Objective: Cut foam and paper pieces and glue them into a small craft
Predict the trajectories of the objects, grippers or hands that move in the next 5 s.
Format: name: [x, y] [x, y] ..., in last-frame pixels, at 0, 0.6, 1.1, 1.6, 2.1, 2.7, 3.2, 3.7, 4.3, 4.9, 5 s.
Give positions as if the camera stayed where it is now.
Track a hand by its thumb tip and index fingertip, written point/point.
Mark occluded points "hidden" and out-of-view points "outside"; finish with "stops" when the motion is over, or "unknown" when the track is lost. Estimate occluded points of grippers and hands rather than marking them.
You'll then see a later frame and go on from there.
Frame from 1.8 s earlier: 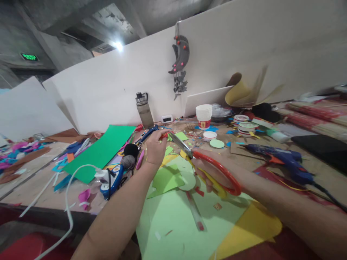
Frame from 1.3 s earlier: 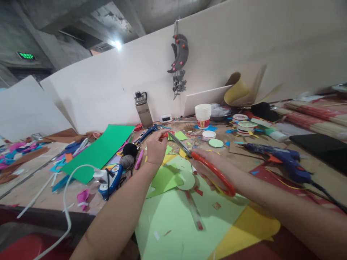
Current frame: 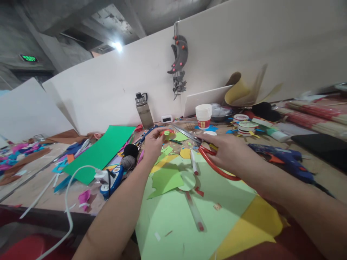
scissors with red and yellow handles: [205, 147] [203, 143] [204, 144] [204, 143] [204, 144] [204, 145] [206, 147] [201, 146] [203, 139] stops
right hand: [202, 149]/[194, 136] [208, 145]/[198, 135] [209, 144]/[198, 135] [208, 144]/[198, 135] [216, 142]/[198, 135] [217, 144]/[198, 136] [206, 148]/[199, 140] [206, 148]/[193, 136] [211, 143]/[199, 133] [216, 141]/[200, 131] [216, 141]/[200, 131]

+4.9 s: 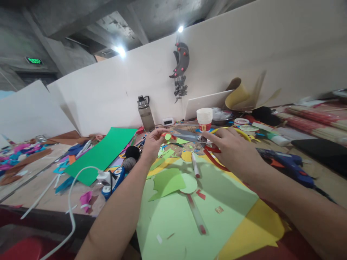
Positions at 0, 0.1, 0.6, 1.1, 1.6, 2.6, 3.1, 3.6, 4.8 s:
scissors with red and yellow handles: [206, 142] [206, 142] [205, 144] [209, 145] [207, 142] [206, 143] [206, 144] [206, 144] [209, 149]
round yellow and red craft with green strip: [169, 138] [169, 138] [168, 138] [174, 144] [169, 138] [170, 138] [172, 142] [172, 143] [175, 146]
left hand: [170, 134]/[169, 132] [170, 134]/[169, 132] [169, 133]/[168, 132] [175, 136]/[174, 137] [173, 136]/[171, 134] [173, 137]/[172, 134] [174, 137]/[173, 136] [174, 138]/[173, 136] [175, 137]/[176, 139]
right hand: [217, 145]/[202, 134] [217, 144]/[201, 134] [212, 147]/[198, 137] [202, 147]/[198, 137] [213, 144]/[201, 137] [218, 143]/[201, 136] [217, 144]/[201, 137] [219, 144]/[200, 138] [216, 152]/[210, 147]

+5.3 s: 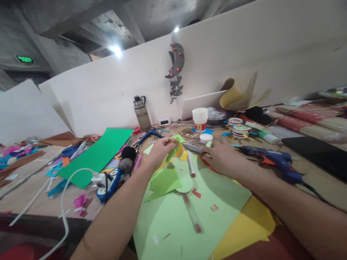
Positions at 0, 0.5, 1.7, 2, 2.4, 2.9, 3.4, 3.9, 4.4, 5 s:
scissors with red and yellow handles: [202, 152] [233, 155] stops
round yellow and red craft with green strip: [176, 150] [189, 158] [192, 158] [192, 158] [192, 158] [193, 160] [191, 161] [190, 162] [191, 163] [187, 163]
left hand: [179, 143]/[178, 145] [193, 151]/[192, 152] [197, 152]/[191, 152] [193, 152]/[188, 155] [194, 152]/[189, 155] [194, 153]/[189, 154] [194, 155]/[190, 154] [193, 155]/[189, 154] [195, 153]/[192, 156] [192, 152]/[189, 155]
right hand: [202, 151]/[201, 148] [192, 147]/[196, 152] [189, 151]/[195, 154] [190, 150]/[195, 154] [190, 151]/[194, 153] [191, 147]/[197, 152] [192, 149]/[198, 152] [189, 151]/[194, 154] [189, 153]/[198, 157] [188, 153]/[194, 158]

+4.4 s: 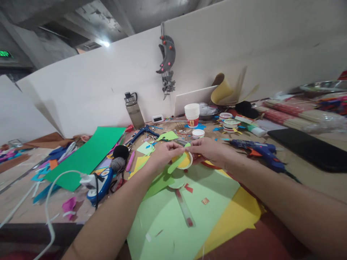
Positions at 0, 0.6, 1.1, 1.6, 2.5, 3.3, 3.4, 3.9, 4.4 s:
round yellow and red craft with green strip: [183, 160] [179, 159] [181, 158] [180, 155] [166, 144] [171, 150] [171, 147] [175, 146] [174, 140]
pale green paper circle: [176, 181] [176, 181] [176, 181] [176, 181] [181, 173] [193, 155] [190, 144] [182, 145] [182, 143]
left hand: [186, 149]/[184, 152] [183, 149]/[181, 152] [183, 149]/[180, 152] [182, 147]/[178, 150] [166, 140]/[165, 140] [172, 146]/[171, 146] [171, 144]/[171, 143] [176, 137]/[178, 139] [177, 136]/[177, 137]
right hand: [180, 149]/[189, 153] [179, 149]/[186, 154] [182, 150]/[187, 153] [183, 142]/[186, 149] [183, 183]/[172, 164] [197, 160]/[182, 143] [191, 152]/[183, 134] [182, 151]/[178, 135] [186, 150]/[176, 135]

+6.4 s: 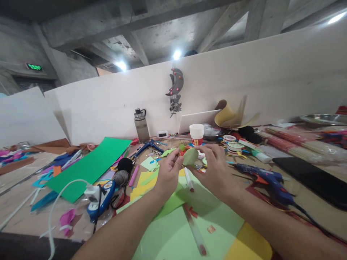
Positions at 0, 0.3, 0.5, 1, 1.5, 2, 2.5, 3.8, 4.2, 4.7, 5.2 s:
round yellow and red craft with green strip: [183, 152] [182, 153] [183, 153] [181, 155] [183, 165] [185, 161] [190, 162] [189, 166] [187, 166] [186, 168] [182, 169]
pale green paper circle: [190, 157] [190, 155] [190, 155] [188, 156] [187, 166] [180, 162] [189, 170] [184, 170] [181, 169] [182, 170] [178, 163]
left hand: [186, 155]/[185, 149] [187, 155]/[190, 151] [187, 155]/[190, 151] [191, 159]/[188, 155] [189, 163]/[185, 157] [184, 157]/[184, 154] [191, 167]/[189, 159] [189, 167]/[189, 161] [187, 164]/[189, 163] [187, 165]/[186, 161] [180, 158]/[177, 154]
right hand: [190, 162]/[194, 148] [193, 161]/[193, 146] [193, 161]/[192, 146] [192, 163]/[188, 147] [189, 160]/[186, 159] [195, 152]/[191, 154] [191, 158]/[197, 163] [188, 165]/[196, 170] [190, 156]/[190, 166] [187, 161]/[193, 169] [191, 156]/[191, 161]

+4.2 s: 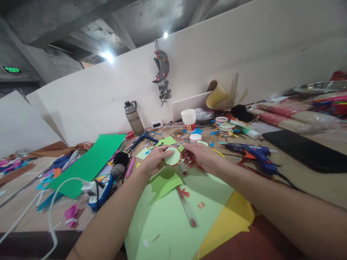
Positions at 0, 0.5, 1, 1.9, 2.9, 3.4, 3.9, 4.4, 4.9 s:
round yellow and red craft with green strip: [177, 153] [177, 155] [172, 156] [174, 156] [173, 158] [175, 155] [176, 157] [177, 159] [175, 149]
pale green paper circle: [172, 156] [172, 157] [168, 151] [178, 162] [179, 157] [180, 151] [177, 152] [178, 154] [178, 150]
left hand: [177, 151]/[179, 150] [176, 152]/[177, 148] [169, 146]/[167, 142] [175, 147]/[173, 152] [172, 145]/[168, 151] [169, 139]/[177, 149] [171, 142]/[176, 147] [176, 150]/[175, 145] [178, 149]/[171, 141]
right hand: [180, 143]/[180, 153] [177, 148]/[183, 155] [180, 143]/[181, 148] [179, 156]/[178, 158] [178, 164]/[171, 148] [176, 154]/[175, 142] [177, 148]/[172, 146] [180, 141]/[174, 147] [179, 152]/[177, 147]

